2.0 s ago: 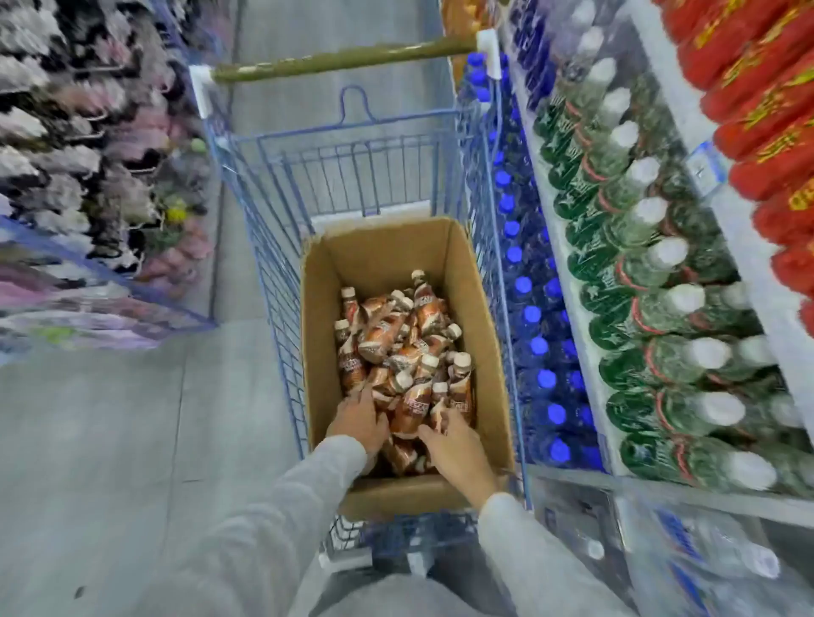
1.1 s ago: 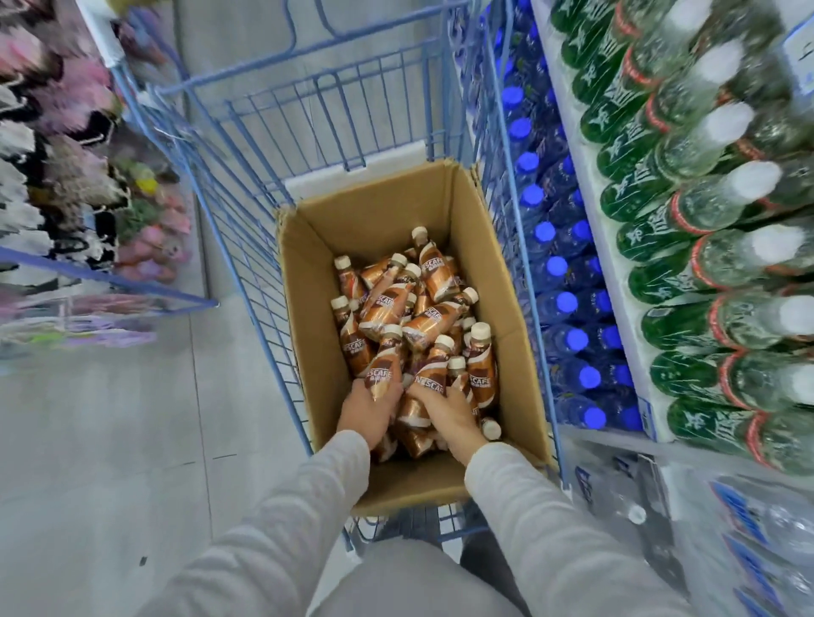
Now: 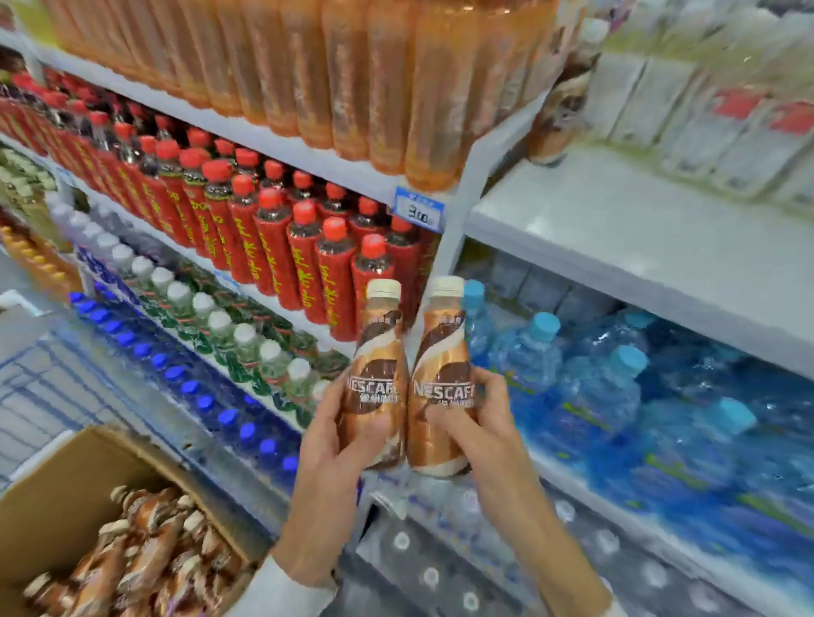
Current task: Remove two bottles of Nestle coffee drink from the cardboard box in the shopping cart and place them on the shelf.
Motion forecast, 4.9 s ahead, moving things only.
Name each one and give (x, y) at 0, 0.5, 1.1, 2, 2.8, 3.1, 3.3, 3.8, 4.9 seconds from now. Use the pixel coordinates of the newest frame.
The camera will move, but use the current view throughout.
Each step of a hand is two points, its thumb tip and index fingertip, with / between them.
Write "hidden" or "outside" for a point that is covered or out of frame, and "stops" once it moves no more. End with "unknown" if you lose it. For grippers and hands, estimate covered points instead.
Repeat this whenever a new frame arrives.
brown Nescafe coffee bottle: (376, 375) (658, 232) (636, 175) (615, 137) (614, 115) (611, 112) (610, 111) (610, 109) hidden
brown Nescafe coffee bottle: (441, 378) (778, 258) (709, 195) (671, 151) (664, 127) (660, 123) (659, 123) (658, 123) hidden
left hand: (392, 420)/(373, 370) (697, 281)/(639, 217) (634, 238)/(632, 160) (622, 183)/(592, 150) (609, 160)/(582, 135) (605, 157)/(581, 132) (605, 158)/(578, 129) (606, 156)/(576, 126) (85, 579)/(58, 567)
right hand: (432, 414)/(447, 380) (745, 286)/(746, 255) (659, 232)/(714, 200) (627, 191)/(678, 174) (629, 168)/(670, 153) (628, 166)/(666, 153) (626, 165)/(666, 153) (619, 170)/(652, 160) (215, 488)/(218, 460)

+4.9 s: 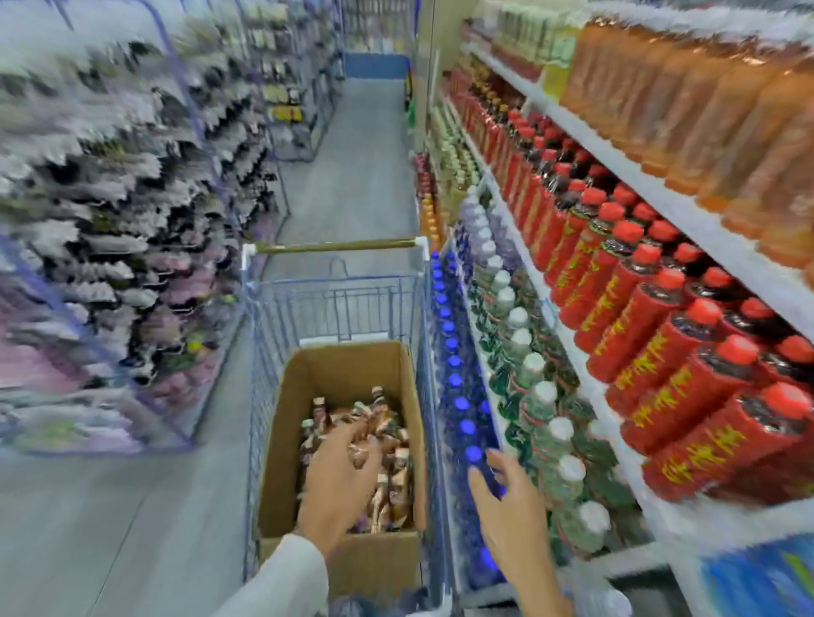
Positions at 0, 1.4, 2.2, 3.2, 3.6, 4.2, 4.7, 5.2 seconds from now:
brown Nescafe coffee bottle: hidden (329, 435) (414, 394) hidden hidden hidden hidden hidden
brown Nescafe coffee bottle: hidden (375, 430) (459, 412) hidden hidden hidden hidden hidden
left hand: (375, 442)/(368, 420) (342, 461)/(314, 462) (419, 431)/(415, 406) unknown
right hand: (466, 467)/(477, 448) (351, 432)/(386, 455) (437, 439)/(468, 431) unknown

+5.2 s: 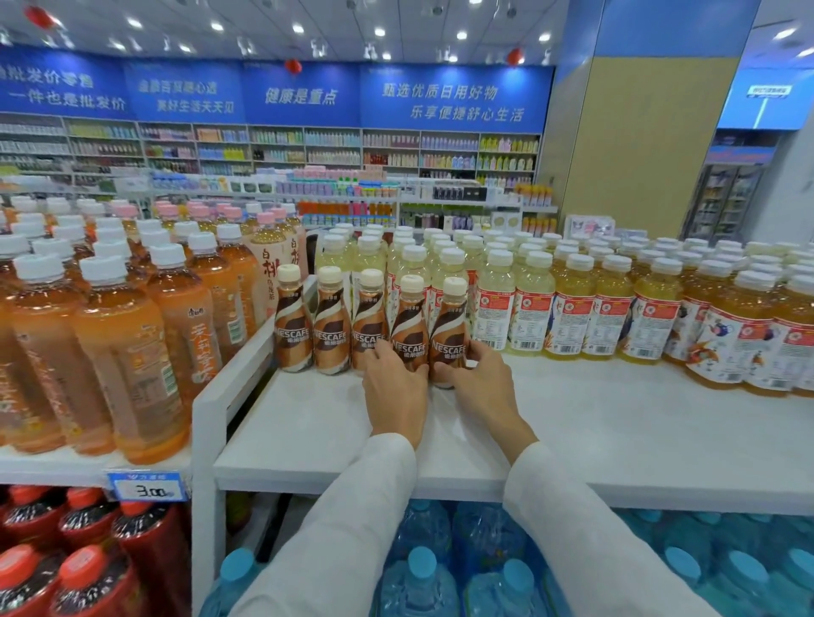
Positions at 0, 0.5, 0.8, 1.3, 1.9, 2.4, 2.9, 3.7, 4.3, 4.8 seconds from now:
left hand: (426, 364)/(395, 348) (422, 364)/(392, 348) (423, 361)/(392, 347) (423, 361)/(391, 347) (366, 416)/(335, 397) outside unknown
right hand: (435, 368)/(452, 345) (435, 366)/(450, 343) (433, 364)/(451, 342) (432, 364)/(448, 341) (417, 427)/(430, 394) outside outside outside outside outside

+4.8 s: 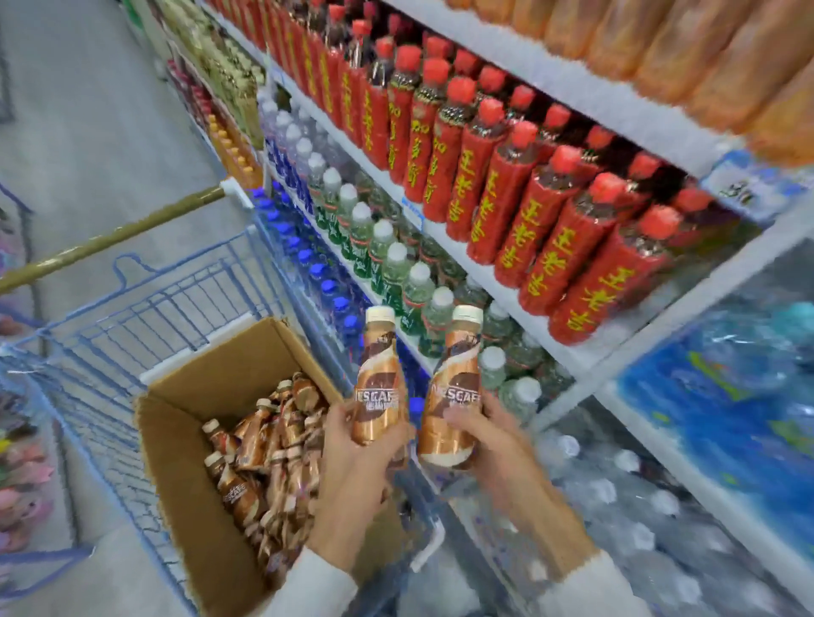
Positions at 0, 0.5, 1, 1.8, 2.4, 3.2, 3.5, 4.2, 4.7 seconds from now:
brown Nescafe coffee bottle: (379, 385) outside outside outside outside outside outside outside outside
brown Nescafe coffee bottle: (452, 388) outside hidden outside outside outside outside outside outside
left hand: (420, 430)/(386, 400) outside outside outside outside outside outside outside outside
right hand: (443, 424)/(445, 392) outside outside outside outside outside outside outside outside

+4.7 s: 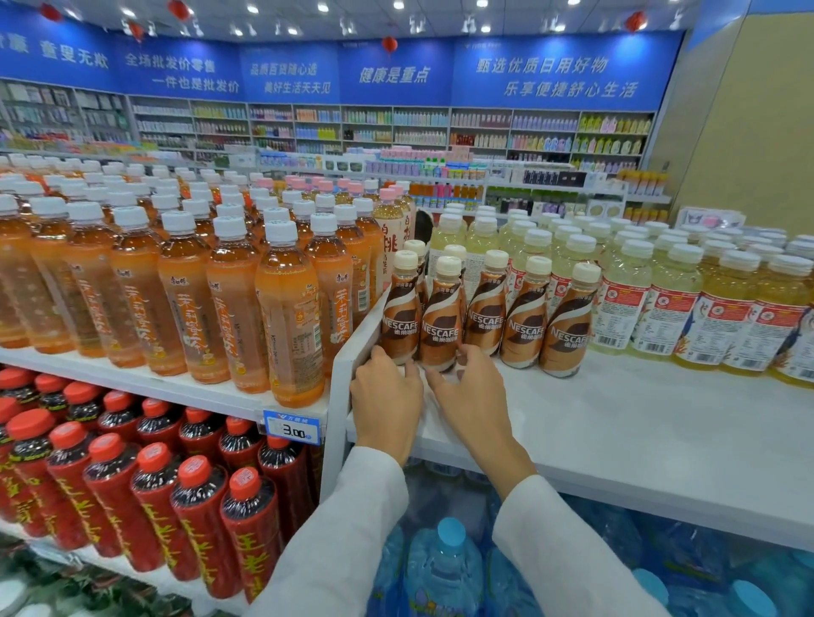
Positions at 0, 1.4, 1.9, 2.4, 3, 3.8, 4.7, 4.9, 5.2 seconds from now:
brown Nescafe coffee bottle: hidden outside outside outside outside outside (482, 405) (483, 363) (487, 362)
brown Nescafe coffee bottle: hidden outside outside outside outside outside (568, 416) (550, 370) (544, 373)
left hand: (409, 355)/(382, 345) outside outside outside outside outside (522, 461)/(469, 409) (514, 410)/(479, 360) (510, 408)/(477, 354)
right hand: (428, 366)/(452, 348) outside outside outside outside outside (537, 458)/(559, 417) (517, 406)/(553, 371) (512, 415)/(547, 368)

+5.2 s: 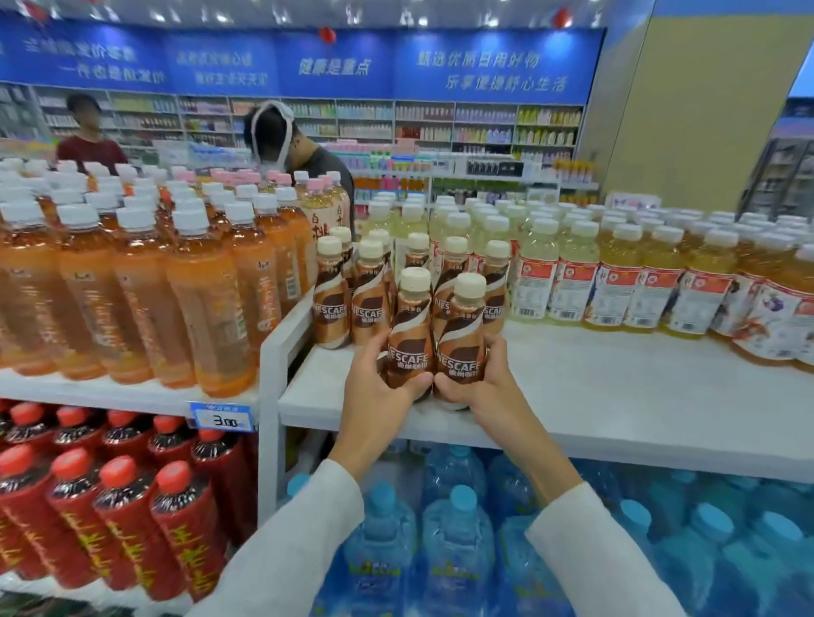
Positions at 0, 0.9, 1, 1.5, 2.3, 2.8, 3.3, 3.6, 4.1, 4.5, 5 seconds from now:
brown Nescafe coffee bottle: (410, 336) (409, 308) (410, 306) (411, 301) (410, 300) (410, 301) (415, 312) hidden hidden hidden hidden
brown Nescafe coffee bottle: (460, 341) (452, 311) (453, 308) (452, 305) (450, 304) (451, 303) (457, 315) hidden hidden hidden hidden
left hand: (432, 376)/(400, 329) (426, 345)/(398, 335) (426, 343)/(398, 332) (424, 335)/(395, 332) (422, 332)/(394, 331) (422, 336)/(394, 332) (341, 471)/(317, 447) outside outside outside outside
right hand: (434, 382)/(464, 337) (440, 346)/(468, 323) (441, 342)/(468, 324) (441, 340)/(467, 323) (440, 338)/(463, 325) (443, 345)/(460, 332) (406, 474)/(407, 435) outside/(290, 600) outside outside outside

